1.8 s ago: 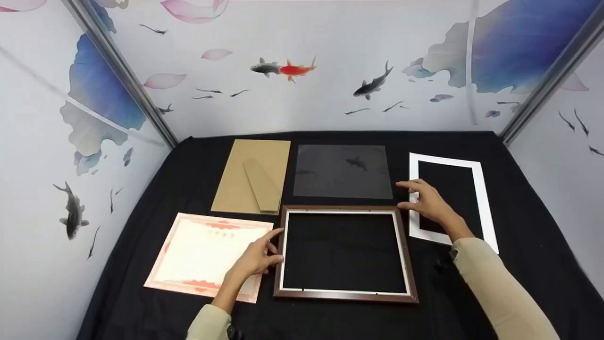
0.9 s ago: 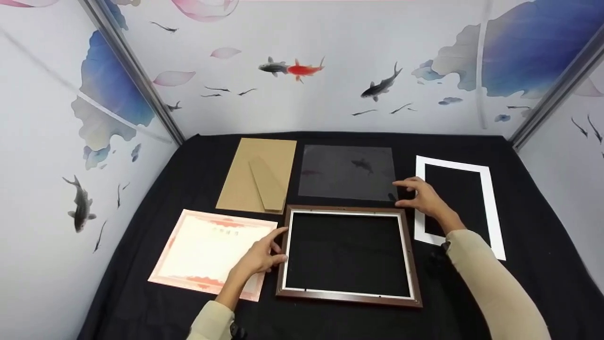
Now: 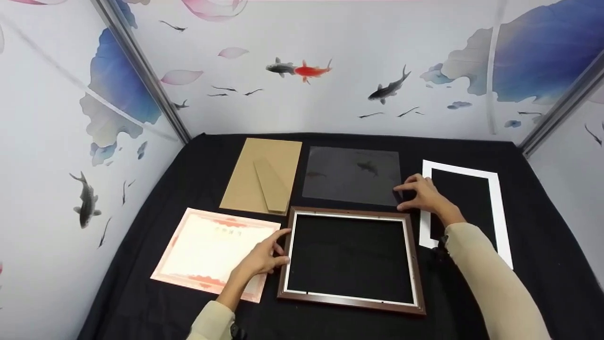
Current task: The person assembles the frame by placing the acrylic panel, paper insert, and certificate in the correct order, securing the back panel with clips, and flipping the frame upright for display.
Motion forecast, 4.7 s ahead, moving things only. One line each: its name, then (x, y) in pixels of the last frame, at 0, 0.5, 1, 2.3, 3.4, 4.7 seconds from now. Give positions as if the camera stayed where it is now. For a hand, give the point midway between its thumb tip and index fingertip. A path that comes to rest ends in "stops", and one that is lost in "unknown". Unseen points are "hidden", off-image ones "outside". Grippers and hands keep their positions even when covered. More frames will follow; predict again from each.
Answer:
clear acrylic panel: (352, 175) (353, 175) (355, 171) (368, 162) (414, 187) (369, 195)
left hand: (294, 245) (294, 244) (294, 244) (294, 244) (298, 227) (313, 213)
right hand: (399, 200) (400, 201) (405, 192) (411, 145) (496, 150) (448, 165)

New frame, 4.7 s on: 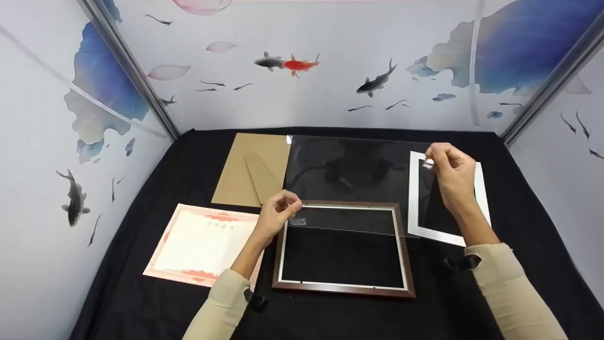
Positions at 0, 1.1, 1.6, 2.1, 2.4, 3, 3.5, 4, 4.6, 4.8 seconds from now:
clear acrylic panel: (359, 185) (349, 201) (349, 217) (342, 231) (343, 236) (341, 243) stops
left hand: (304, 204) (296, 218) (296, 229) (290, 242) (290, 247) stops
right hand: (433, 153) (411, 224) (408, 239) (401, 252) (400, 257) (401, 259) stops

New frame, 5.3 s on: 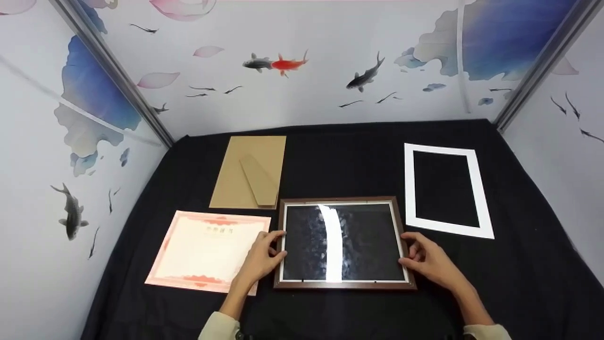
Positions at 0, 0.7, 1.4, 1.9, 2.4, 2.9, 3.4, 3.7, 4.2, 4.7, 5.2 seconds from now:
white paper mat insert: (445, 188) (445, 188) (445, 188) (445, 188) (445, 188) (445, 188) (445, 188) (445, 187) (447, 186) (431, 174) (397, 182)
left hand: (290, 243) (294, 216) (298, 217) (291, 218) (289, 223) (287, 230) stops
right hand: (404, 249) (393, 223) (392, 220) (396, 221) (401, 226) (420, 215) (419, 221) (428, 223) (431, 223) (416, 216) (388, 233)

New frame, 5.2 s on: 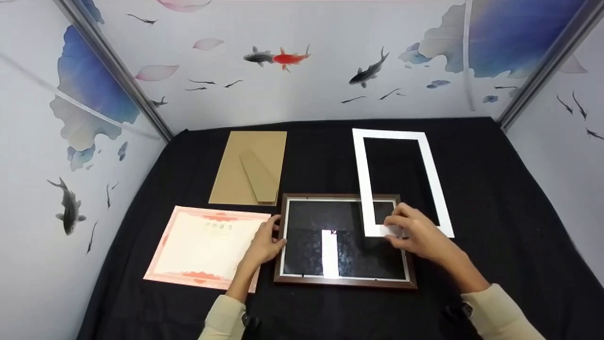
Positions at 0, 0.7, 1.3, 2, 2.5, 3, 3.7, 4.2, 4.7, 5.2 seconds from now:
white paper mat insert: (399, 181) (362, 214) (358, 232) (357, 232) (359, 232) (358, 232) (366, 238) (371, 237) (352, 236) (347, 234)
right hand: (389, 232) (357, 267) (344, 286) (367, 266) (396, 221) (392, 220) (393, 213) (387, 202) (355, 198) (344, 196)

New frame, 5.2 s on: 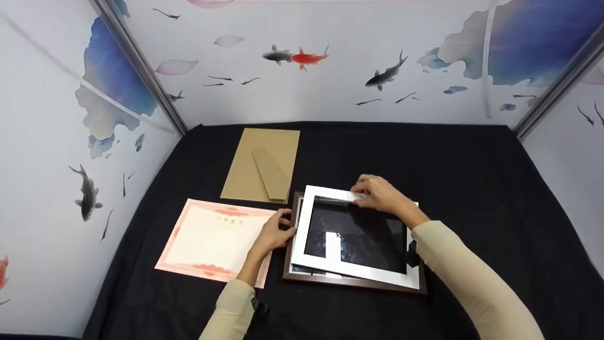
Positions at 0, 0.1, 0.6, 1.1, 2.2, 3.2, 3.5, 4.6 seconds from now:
right hand: (356, 197) (354, 196) (350, 202) (353, 204) (412, 212) (414, 231) (416, 236) (415, 236)

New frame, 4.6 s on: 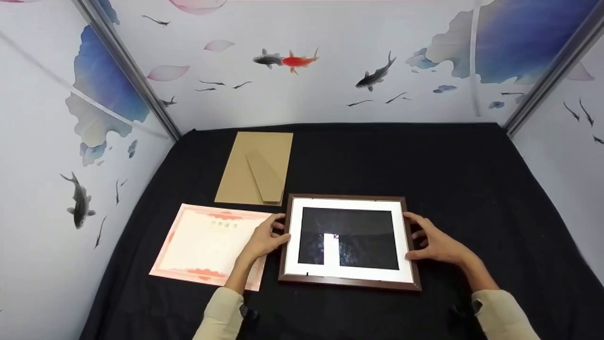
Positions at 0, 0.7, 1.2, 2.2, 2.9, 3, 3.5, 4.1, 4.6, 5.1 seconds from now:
red-bordered certificate: (215, 245) (215, 245) (215, 245) (215, 244) (209, 226) (212, 219) (288, 215) (339, 216) (339, 214) (343, 206)
left hand: (292, 225) (230, 230) (179, 244) (173, 256) (153, 241) (155, 235) (226, 211) (278, 217) stops
right hand: (408, 234) (410, 235) (410, 235) (410, 235) (411, 235) (411, 233) (412, 198) (414, 188) (409, 201) (415, 195)

